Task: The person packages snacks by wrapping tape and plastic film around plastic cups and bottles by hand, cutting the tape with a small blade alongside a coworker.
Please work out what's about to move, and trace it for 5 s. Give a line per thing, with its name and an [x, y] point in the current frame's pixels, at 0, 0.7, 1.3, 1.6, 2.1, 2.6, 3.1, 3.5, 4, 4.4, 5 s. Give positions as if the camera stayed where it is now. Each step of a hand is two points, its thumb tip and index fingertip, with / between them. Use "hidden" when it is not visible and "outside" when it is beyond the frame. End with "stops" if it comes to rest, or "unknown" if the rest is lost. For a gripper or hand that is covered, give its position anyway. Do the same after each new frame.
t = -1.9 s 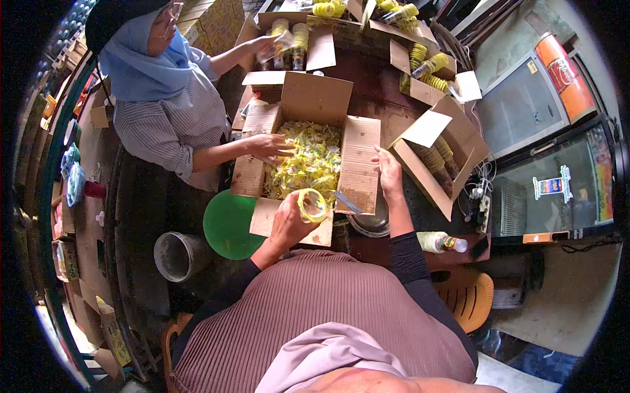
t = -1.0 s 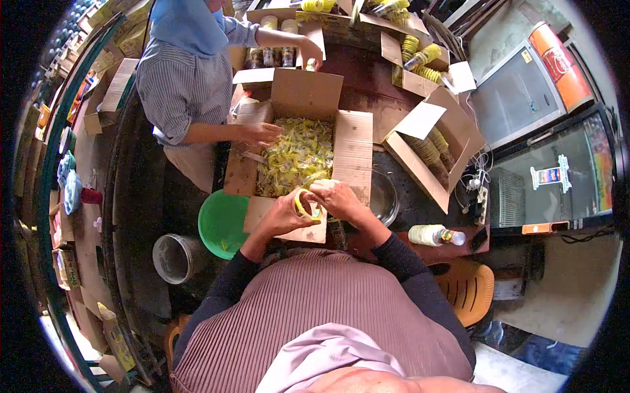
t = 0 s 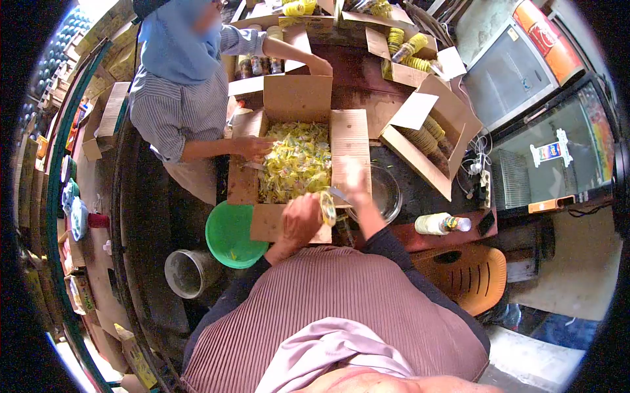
clear plastic cup with yellow rim: [327, 208] [306, 205] [309, 208] [310, 209] [300, 202] [290, 202] [295, 205] [299, 207] [302, 201] [297, 200] [300, 211]
small metal blade: [339, 195] [339, 195] [339, 195] [339, 195] [340, 194] [338, 193] [338, 192] [316, 212] [311, 208] [306, 204] [315, 201]
left hand: [325, 209]/[317, 195] [319, 212]/[300, 186] [318, 217]/[302, 191] [323, 220]/[311, 189] [314, 210]/[297, 182] [301, 210]/[282, 189] [300, 214]/[287, 193] [303, 216]/[290, 197] [307, 211]/[297, 192] [303, 209]/[295, 188] [305, 211]/[309, 199]
right hand: [349, 160]/[342, 160] [309, 169]/[316, 160] [307, 200]/[306, 193] [314, 196]/[313, 199] [342, 179]/[345, 180] [344, 198]/[352, 191] [345, 197]/[345, 193] [330, 217]/[323, 210] [327, 211]/[322, 204] [322, 206]/[317, 200] [326, 205]/[322, 200]

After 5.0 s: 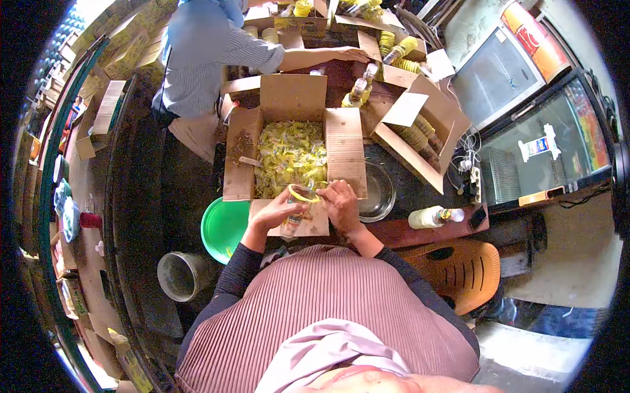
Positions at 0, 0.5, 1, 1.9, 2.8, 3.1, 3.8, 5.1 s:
clear plastic cup with yellow rim: [298, 203] [293, 191] [309, 198] [293, 192] [286, 187] [287, 190] [293, 194] [277, 199]
small metal blade: [314, 192] [331, 172] [343, 180] stops
left hand: [304, 202]/[307, 192] [298, 196]/[296, 186] [311, 209]/[310, 193] [300, 200]/[291, 183] [296, 194]/[284, 175] [297, 200]/[289, 182] [304, 204]/[292, 183] [291, 207]/[275, 185]
right hand: [324, 196]/[320, 191] [334, 179]/[337, 173] [311, 189]/[313, 178] [307, 188]/[303, 180] [316, 192]/[308, 177] [307, 199]/[303, 194] [328, 197]/[329, 185] [342, 185]/[347, 179]

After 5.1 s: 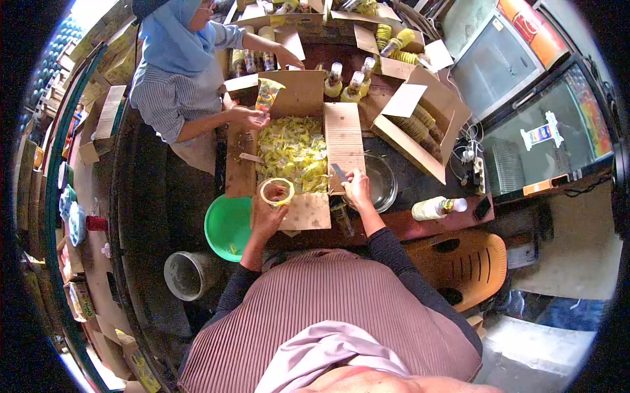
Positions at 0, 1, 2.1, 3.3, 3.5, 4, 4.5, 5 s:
clear plastic cup with yellow rim: [277, 193] [304, 182] [310, 198] [317, 194] [310, 186] [317, 201] [304, 182] [308, 198]
small metal blade: [340, 173] [321, 176] [336, 191] [326, 180] [320, 180] [325, 179] [339, 171] [342, 176]
left hand: [291, 201]/[275, 179] [312, 189]/[296, 169] [316, 190]/[305, 177] [315, 180]/[306, 179] [309, 179]/[301, 178] [311, 184]/[307, 182] [310, 185]/[296, 168] [316, 204]/[298, 181]
right hand: [343, 178]/[348, 172] [320, 178]/[320, 174] [347, 181]/[348, 177] [328, 186]/[327, 179] [323, 183]/[321, 177] [329, 184]/[328, 180] [343, 177]/[346, 166] [307, 207]/[307, 198]

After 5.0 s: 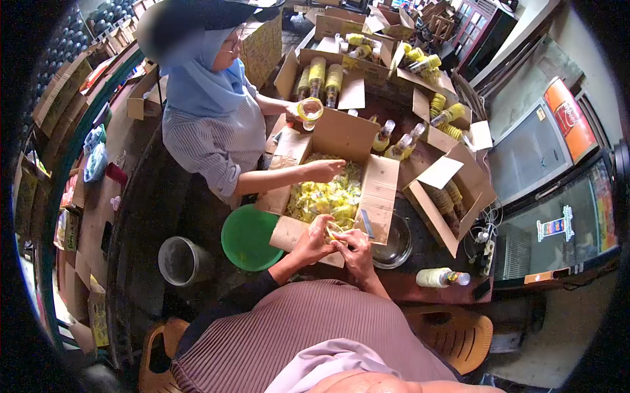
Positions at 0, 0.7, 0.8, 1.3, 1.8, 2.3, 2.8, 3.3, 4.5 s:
clear plastic cup with yellow rim: [335, 234] [345, 245] [352, 248] [387, 260] [442, 260] [469, 281] [466, 291] hidden hidden
stack of yellow-rimmed plastic cups: [440, 278] [440, 278] [440, 278] [440, 278] [440, 278] [448, 279] [440, 283] [426, 291] [455, 240]
left hand: [340, 241]/[330, 216] [350, 253]/[341, 229] [356, 256]/[348, 230] [397, 274]/[388, 249] [440, 281]/[437, 254] [444, 292]/[450, 263] [425, 273]/[418, 279] [432, 284]/[422, 287] [458, 248]/[462, 249]
right hand: [333, 242]/[335, 234] [352, 256]/[356, 250] [359, 259]/[363, 253] [405, 273]/[410, 264] [463, 271]/[457, 258] [472, 279]/[481, 270] [462, 293]/[473, 285] [446, 318]/[448, 316] [468, 287]/[477, 270]

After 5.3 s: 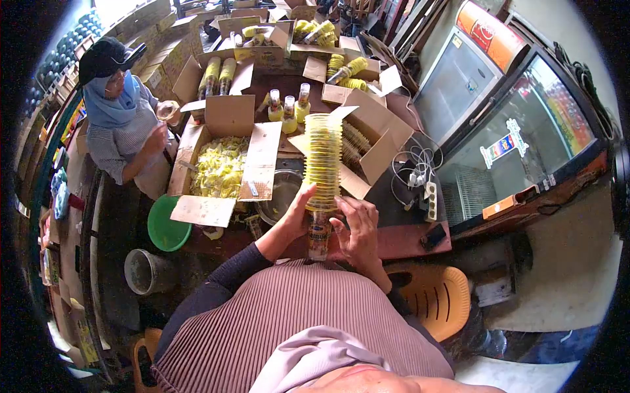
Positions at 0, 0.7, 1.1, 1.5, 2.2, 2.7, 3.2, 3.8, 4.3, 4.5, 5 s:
stack of yellow-rimmed plastic cups: [322, 177] [326, 192] [325, 199] [328, 198] [322, 191] [316, 187] [302, 187] [292, 193] [289, 197] [291, 198] [305, 199]
left hand: [309, 183]/[331, 183] [316, 200]/[333, 194] [315, 205]/[332, 199] [315, 206]/[332, 197] [311, 202]/[326, 189] [309, 205]/[309, 181] [298, 206]/[295, 180] [288, 212]/[282, 189] [287, 218]/[278, 192] [288, 220]/[281, 194] [301, 223]/[289, 194]
right hand: [331, 218]/[339, 195] [334, 227]/[343, 206] [334, 233]/[342, 213] [338, 226]/[346, 203] [333, 213]/[338, 195] [328, 202]/[333, 181] [316, 199]/[319, 181] [304, 195]/[306, 171] [302, 198]/[303, 176] [303, 200]/[304, 179] [318, 199]/[325, 173]

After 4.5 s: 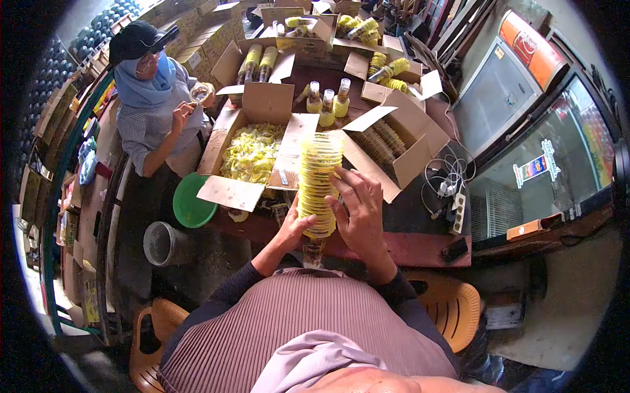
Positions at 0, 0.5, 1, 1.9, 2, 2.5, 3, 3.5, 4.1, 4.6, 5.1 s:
stack of yellow-rimmed plastic cups: [319, 192] [332, 195] [348, 199] [370, 203] [370, 203] [351, 199] [336, 214] [350, 217] [351, 208] stops
left hand: [313, 213]/[310, 186] [326, 218]/[319, 187] [341, 222]/[335, 189] [361, 223]/[356, 193] [360, 222]/[353, 193] [344, 219]/[337, 192] [337, 208]/[341, 208] [349, 210]/[363, 227] [294, 229]/[287, 224] [294, 222]/[295, 221] [286, 215]/[289, 224]
right hand: [331, 196]/[335, 175] [346, 197]/[356, 171] [366, 197]/[377, 174] [394, 193]/[404, 175] [394, 191]/[404, 174] [373, 184]/[383, 164] [335, 230]/[349, 210] [353, 228]/[355, 217] [391, 186]/[388, 201] [389, 182]/[397, 185] [281, 177]/[287, 172]

